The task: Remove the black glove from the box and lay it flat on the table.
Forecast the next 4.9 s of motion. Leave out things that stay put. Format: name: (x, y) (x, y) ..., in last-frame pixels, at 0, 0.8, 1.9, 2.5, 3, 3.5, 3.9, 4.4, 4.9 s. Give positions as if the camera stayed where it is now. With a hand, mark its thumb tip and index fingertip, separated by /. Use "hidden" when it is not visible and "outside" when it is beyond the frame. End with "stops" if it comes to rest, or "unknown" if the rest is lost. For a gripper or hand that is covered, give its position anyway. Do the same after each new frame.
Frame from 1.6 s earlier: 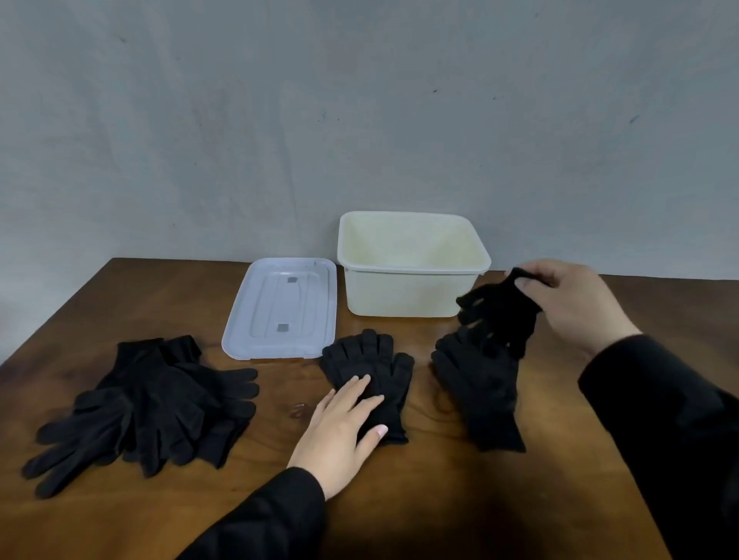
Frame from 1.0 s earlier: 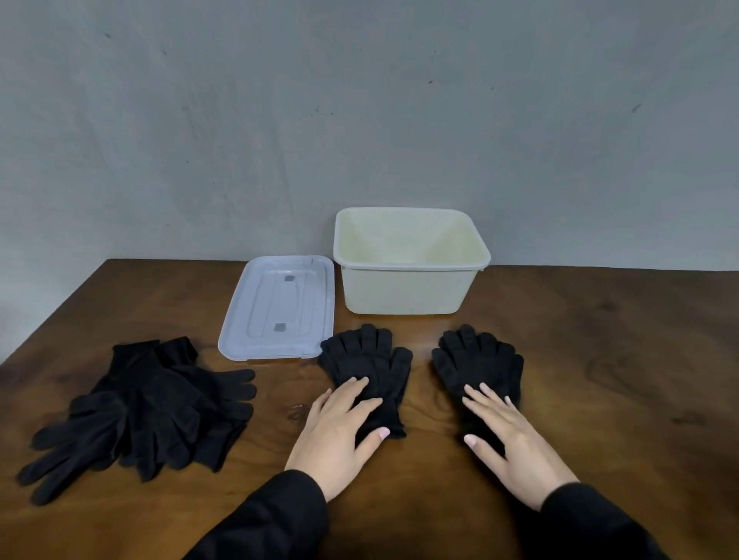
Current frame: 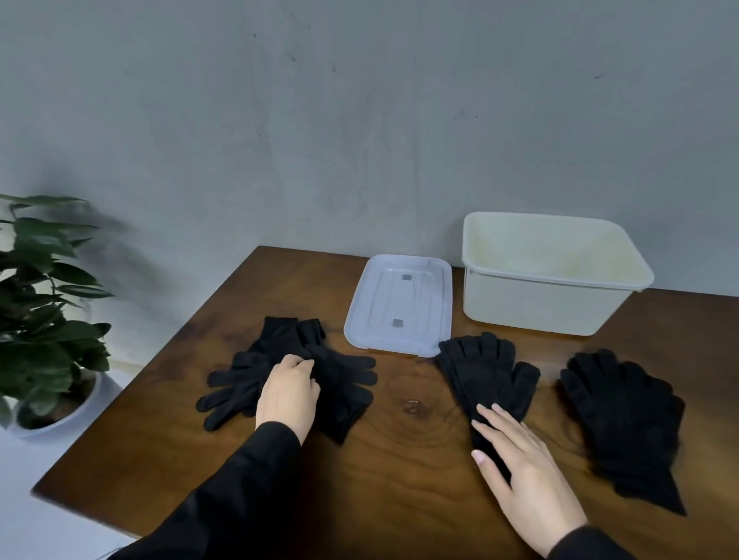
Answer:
black knit glove: (298, 358) (381, 347) (487, 378) stops
black knit glove: (341, 372) (341, 372) (341, 372) (341, 372) (341, 372) (325, 354) (366, 339) (577, 352) (624, 412)
left hand: (311, 375)/(308, 356) (354, 332)/(366, 334) (401, 403)/(403, 394) (304, 333)/(294, 322) (304, 348)/(297, 342) (292, 326)/(300, 316) (371, 315)/(388, 306) (434, 375)/(433, 358) (392, 403)/(382, 385)
right hand: (478, 450)/(470, 417) (488, 428)/(488, 386) (486, 433)/(471, 407) (480, 440)/(474, 407) (480, 439)/(474, 405) (480, 441)/(474, 405) (471, 388)/(484, 335) (597, 328)/(612, 329) (640, 458)/(612, 425)

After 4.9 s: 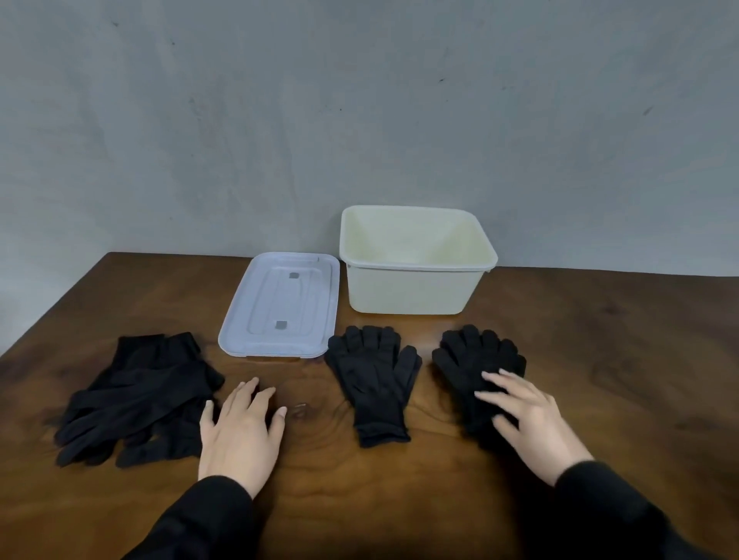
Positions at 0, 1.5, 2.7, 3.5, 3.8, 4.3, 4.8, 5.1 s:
black knit glove: (133, 404) (235, 325) (360, 379) stops
black knit glove: hidden hidden (176, 371) (184, 365) (169, 308) (289, 383) (443, 326) (497, 290)
left hand: (278, 412)/(268, 395) (226, 316)/(244, 319) (249, 416)/(236, 399) (174, 354)/(170, 360) (137, 304)/(151, 317) (278, 365)/(308, 369) (290, 385)/(298, 378) (316, 407)/(315, 388)
right hand: (494, 415)/(473, 391) (356, 410)/(358, 370) (367, 439)/(363, 410) (368, 440)/(362, 412) (366, 441)/(362, 412) (326, 349)/(331, 321) (465, 295)/(460, 296) (525, 267)/(509, 267)

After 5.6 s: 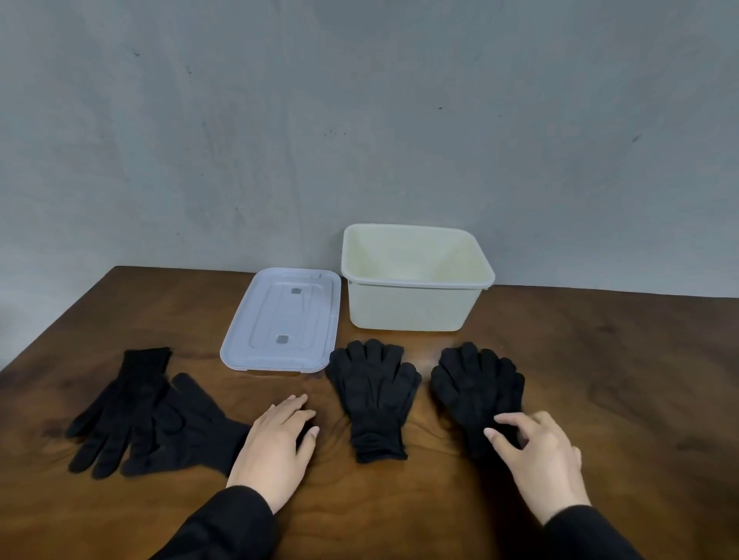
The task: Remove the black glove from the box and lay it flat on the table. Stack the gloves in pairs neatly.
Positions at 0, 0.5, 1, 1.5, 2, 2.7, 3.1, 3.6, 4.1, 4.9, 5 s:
black knit glove: (191, 433) (191, 433) (201, 406) (370, 416) (366, 345) (373, 387) (373, 387) (373, 387) (373, 387) (374, 387) (360, 385)
black knit glove: (125, 409) (125, 409) (125, 409) (125, 409) (151, 398) (223, 383) (353, 396) (491, 307) (483, 384) stops
left hand: (316, 424)/(317, 404) (279, 434)/(264, 421) (232, 418)/(235, 417) (311, 437)/(329, 413) (144, 392)/(113, 393) (212, 381)/(204, 383) (315, 416)/(312, 375) (325, 439)/(325, 411) (342, 441)/(333, 404) (392, 453)/(390, 419) (381, 450)/(379, 416)
right hand: (489, 432)/(494, 423) (372, 464)/(368, 432) (369, 469)/(369, 430) (387, 388)/(370, 385) (386, 372)/(363, 352) (345, 408)/(344, 376) (373, 363)/(367, 365) (524, 283)/(508, 280) (472, 447)/(469, 408) (471, 453)/(463, 419) (470, 448)/(466, 416)

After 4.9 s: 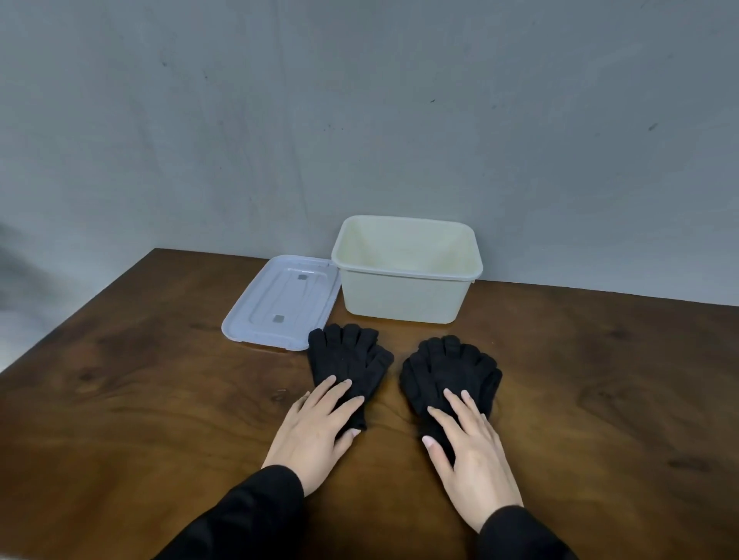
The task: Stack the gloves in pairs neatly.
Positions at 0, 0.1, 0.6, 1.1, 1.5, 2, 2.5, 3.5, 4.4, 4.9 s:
black knit glove: (349, 367) (337, 364) (310, 352) (311, 351) (311, 351) (311, 351) (311, 351) (322, 327) (391, 358) (394, 391)
black knit glove: (450, 376) (455, 375) (472, 367) (473, 370) (478, 372) (465, 350) (366, 340) (320, 377) (320, 377) hidden
translucent plastic box lid: (284, 301) (281, 302) (264, 302) stops
left hand: (356, 429)/(360, 398) (347, 424)/(350, 394) (320, 406)/(315, 371) (311, 399)/(316, 377) (314, 399)/(312, 371) (308, 396)/(311, 373) (302, 399)/(309, 378) (300, 337)/(316, 335) (358, 456)/(374, 444) (362, 459)/(364, 459)
right hand: (429, 436)/(430, 406) (431, 433)/(434, 403) (452, 419)/(454, 396) (467, 424)/(460, 399) (476, 426)/(466, 402) (484, 348)/(473, 336) (395, 351)/(385, 337) (356, 397)/(372, 360) (393, 408)/(374, 379) (385, 458)/(378, 438)

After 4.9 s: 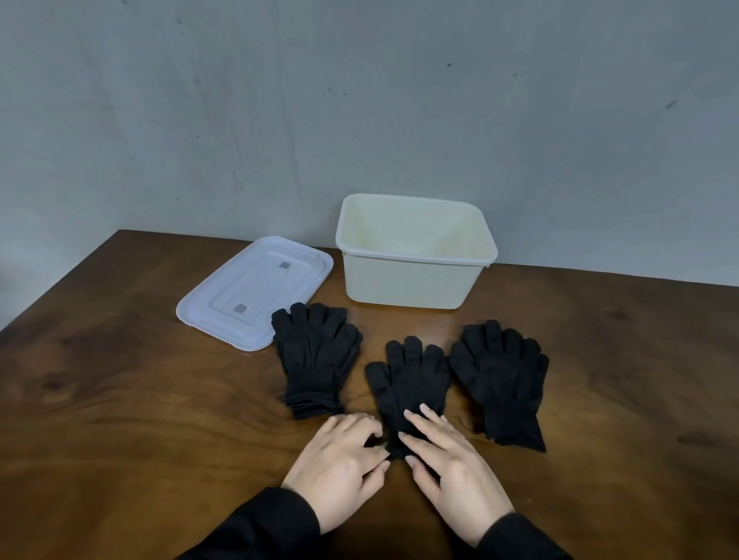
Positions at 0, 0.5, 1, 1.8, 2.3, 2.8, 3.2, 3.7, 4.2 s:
black knit glove: (410, 383) (408, 384) (403, 389) (404, 388) (406, 392) (402, 399) (405, 396) (402, 416) (402, 407)
left hand: (387, 459)/(386, 458) (372, 455)/(403, 431) (395, 453)/(401, 404) (385, 432)/(398, 418) (393, 428)/(397, 412) (392, 399)/(387, 372) (381, 431)/(390, 408) (394, 413)/(400, 398) (392, 429)/(392, 400)
right hand: (410, 457)/(398, 434) (435, 462)/(412, 427) (417, 441)/(411, 437) (419, 430)/(410, 415) (414, 431)/(408, 413) (413, 408)/(417, 389) (415, 437)/(411, 407) (416, 419)/(412, 403) (421, 420)/(414, 397)

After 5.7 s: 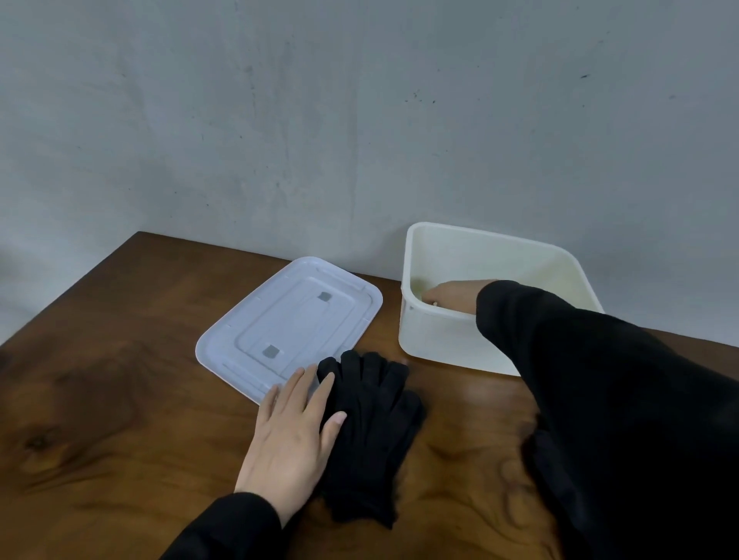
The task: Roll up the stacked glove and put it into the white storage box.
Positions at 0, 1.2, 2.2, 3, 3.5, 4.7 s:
black knit glove: (369, 427) (369, 427) (369, 427) (477, 476) (540, 401) (474, 463)
black knit glove: (634, 522) (634, 522) (505, 462) (488, 486) (479, 498) hidden
left hand: (337, 408)/(330, 373) (368, 511)/(366, 455) (354, 501)/(354, 489) (508, 556)/(532, 522) outside outside/(468, 522)
right hand: (430, 314)/(433, 319) outside/(601, 539) (516, 505)/(489, 475) (506, 518)/(502, 475) (580, 386)/(565, 384) outside/(479, 517)

